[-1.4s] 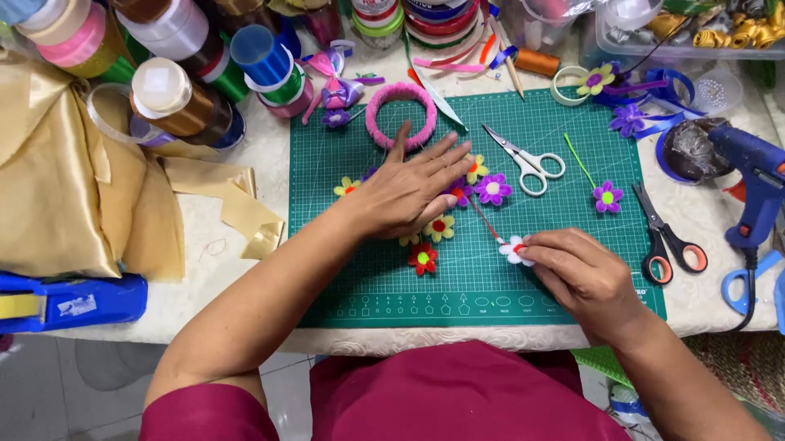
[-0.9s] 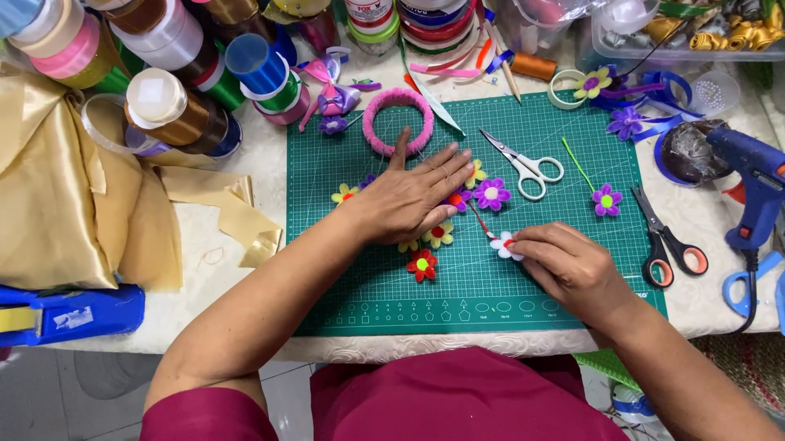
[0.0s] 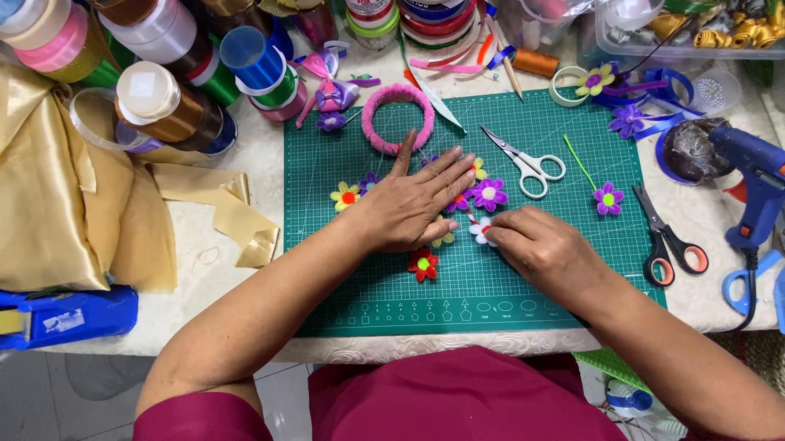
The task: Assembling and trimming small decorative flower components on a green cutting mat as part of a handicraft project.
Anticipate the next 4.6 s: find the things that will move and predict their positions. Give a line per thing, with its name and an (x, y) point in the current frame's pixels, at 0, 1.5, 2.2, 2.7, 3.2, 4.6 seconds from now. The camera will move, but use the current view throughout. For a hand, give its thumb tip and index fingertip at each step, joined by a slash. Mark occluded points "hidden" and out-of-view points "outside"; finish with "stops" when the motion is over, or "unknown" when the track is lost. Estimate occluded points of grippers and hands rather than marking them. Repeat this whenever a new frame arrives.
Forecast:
purple flower with green center and stem: (608, 198) (608, 198) (605, 197) (468, 334) (428, 345) (372, 292)
left hand: (455, 225)/(477, 172) (453, 227)/(476, 172) (323, 182)/(314, 96) (445, 329)/(453, 313) (417, 313)/(424, 316) (372, 219)/(395, 183)
right hand: (491, 236)/(488, 236) (499, 248)/(490, 231) (606, 224)/(602, 204) (494, 371)/(476, 354) (450, 367)/(432, 357) (383, 304)/(381, 294)

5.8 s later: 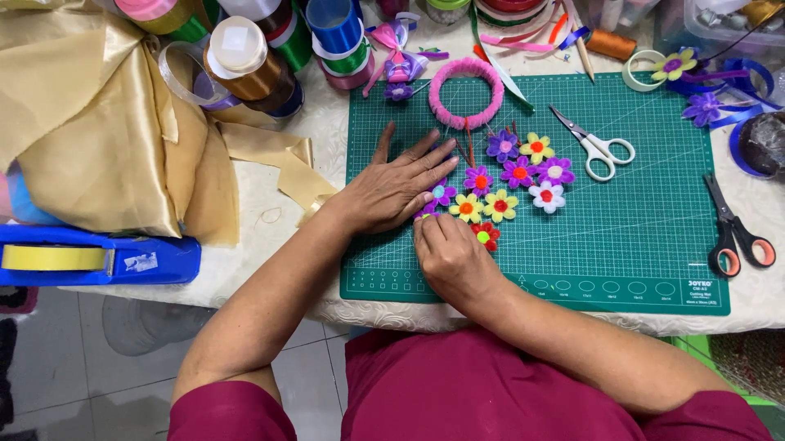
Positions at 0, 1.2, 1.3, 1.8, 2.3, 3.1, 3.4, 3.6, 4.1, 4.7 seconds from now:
violet flower with pink center and stem: (703, 109) (703, 109) (703, 109) (703, 109) (703, 109) (705, 126) (557, 301) (529, 309) (513, 298) (518, 304)
left hand: (429, 194)/(460, 160) (421, 176)/(446, 134) (414, 176)/(437, 135) (415, 188)/(439, 148) (370, 194)/(364, 139) (451, 275)/(451, 243) (533, 329)/(538, 279) (529, 320)/(529, 296) (517, 300)/(518, 290) (525, 310)/(524, 297)
right hand: (421, 241)/(419, 224) (425, 251)/(421, 236) (425, 250)/(421, 235) (421, 251)/(416, 236) (574, 228)/(575, 215) (743, 133)/(742, 109) (582, 286)/(580, 275) (545, 293)/(549, 284) (541, 282)/(563, 277) (539, 295)/(558, 270)

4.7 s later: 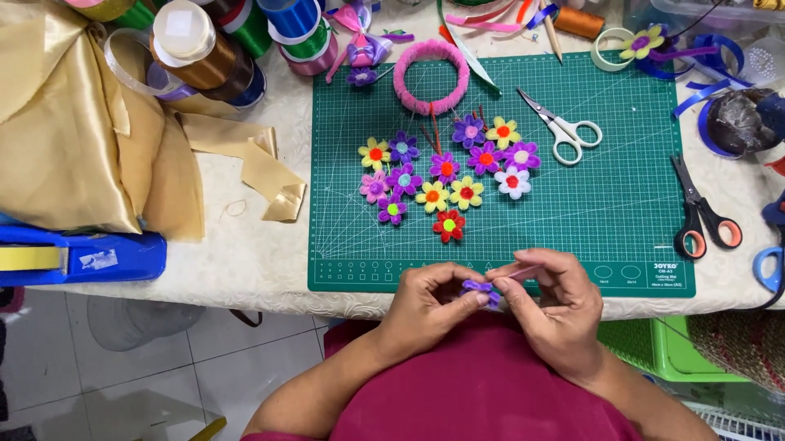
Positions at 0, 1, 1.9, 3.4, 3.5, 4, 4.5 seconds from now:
violet flower with pink center and stem: (481, 292) (485, 285) (483, 284) (516, 264) (511, 262) (487, 239) (477, 224)
left hand: (487, 298)/(487, 284) (485, 286)/(484, 274) (477, 276)/(476, 274) (452, 269)/(446, 242) (461, 275)/(453, 235) (478, 291)/(461, 220) (479, 294)/(460, 220)
right hand: (501, 282)/(519, 256) (493, 286)/(493, 284) (487, 284)/(486, 281) (525, 285)/(521, 274) (521, 283)/(515, 270) (496, 256)/(488, 244) (485, 235)/(478, 232)

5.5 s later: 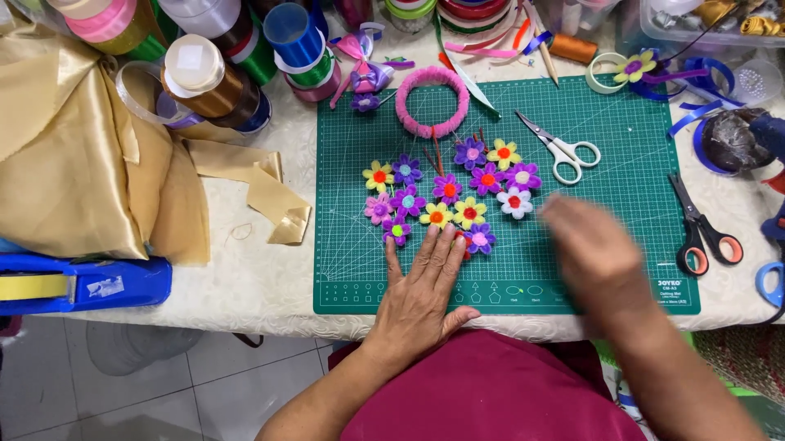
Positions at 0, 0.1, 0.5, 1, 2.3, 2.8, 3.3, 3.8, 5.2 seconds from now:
yellow flower with purple center and stem: (634, 67) (634, 67) (638, 67) (497, 270) (303, 232) stops
violet flower with orange center and dark stem: hidden hidden hidden (663, 73) (532, 273) (498, 302) (487, 279) (490, 304) (446, 339)
left hand: (483, 313)/(463, 240) (480, 312)/(457, 241) (455, 313)/(443, 258) (478, 306)/(479, 263) (482, 287)/(502, 256) (499, 302)/(502, 291) (492, 280)/(488, 275) (495, 308)/(493, 305) (448, 336)/(450, 328)
right hand: (567, 224)/(544, 212) (627, 182)/(610, 150) (633, 96)/(633, 94) (542, 317)/(517, 285) (589, 280)/(567, 251) (533, 293)/(517, 281) (507, 282)/(506, 288) (504, 290)/(508, 299) (497, 263)/(490, 256)

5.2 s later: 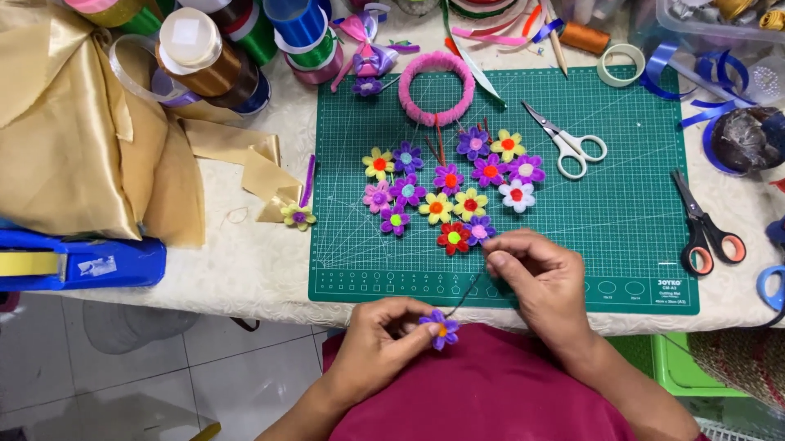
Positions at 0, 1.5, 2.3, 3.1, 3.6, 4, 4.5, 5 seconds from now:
violet flower with orange center and dark stem: (439, 330) (404, 290) (406, 281) (406, 277) (403, 278) (408, 277) (412, 264) (420, 256)
left hand: (441, 326)/(444, 318) (397, 283)/(399, 285) (401, 276)/(402, 275) (400, 269)/(401, 268) (396, 271)/(398, 269) (400, 268)/(402, 267) (403, 257)/(405, 258) (410, 251)/(411, 253)
right hand: (495, 254)/(488, 247) (487, 262)/(471, 248) (477, 258)/(460, 249) (460, 241)/(449, 236) (465, 236)/(460, 235) stops

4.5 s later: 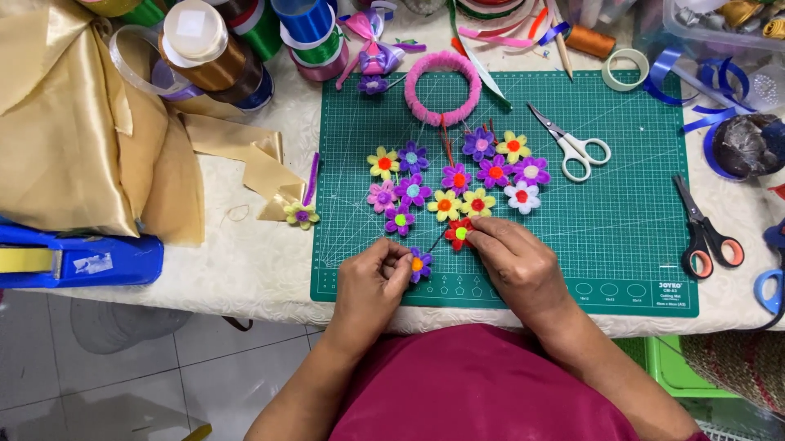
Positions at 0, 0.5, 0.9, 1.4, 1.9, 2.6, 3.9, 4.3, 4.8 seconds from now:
yellow flower with purple center and stem: (302, 216) (302, 216) (302, 216) (302, 216) (302, 216) (302, 216) (302, 215) (308, 220) (472, 336)
violet flower with orange center and dark stem: (417, 265) (424, 257) (429, 245) (426, 243) (433, 237) (434, 240) stops
left hand: (408, 257)/(409, 259) (414, 252)/(416, 254) (422, 240)/(422, 240) (428, 263)/(421, 243) (428, 241)/(434, 243) (451, 252)/(448, 240) (292, 216)/(284, 191) (307, 219)/(301, 219) (471, 332)/(472, 330)
right hand: (474, 237)/(468, 237) (474, 238)/(469, 239) (472, 238)/(467, 241) (472, 238)/(467, 240) (468, 239)/(463, 241) (516, 203)/(495, 193) (519, 217)/(509, 208) (513, 243)/(505, 241) (500, 308)/(498, 296)

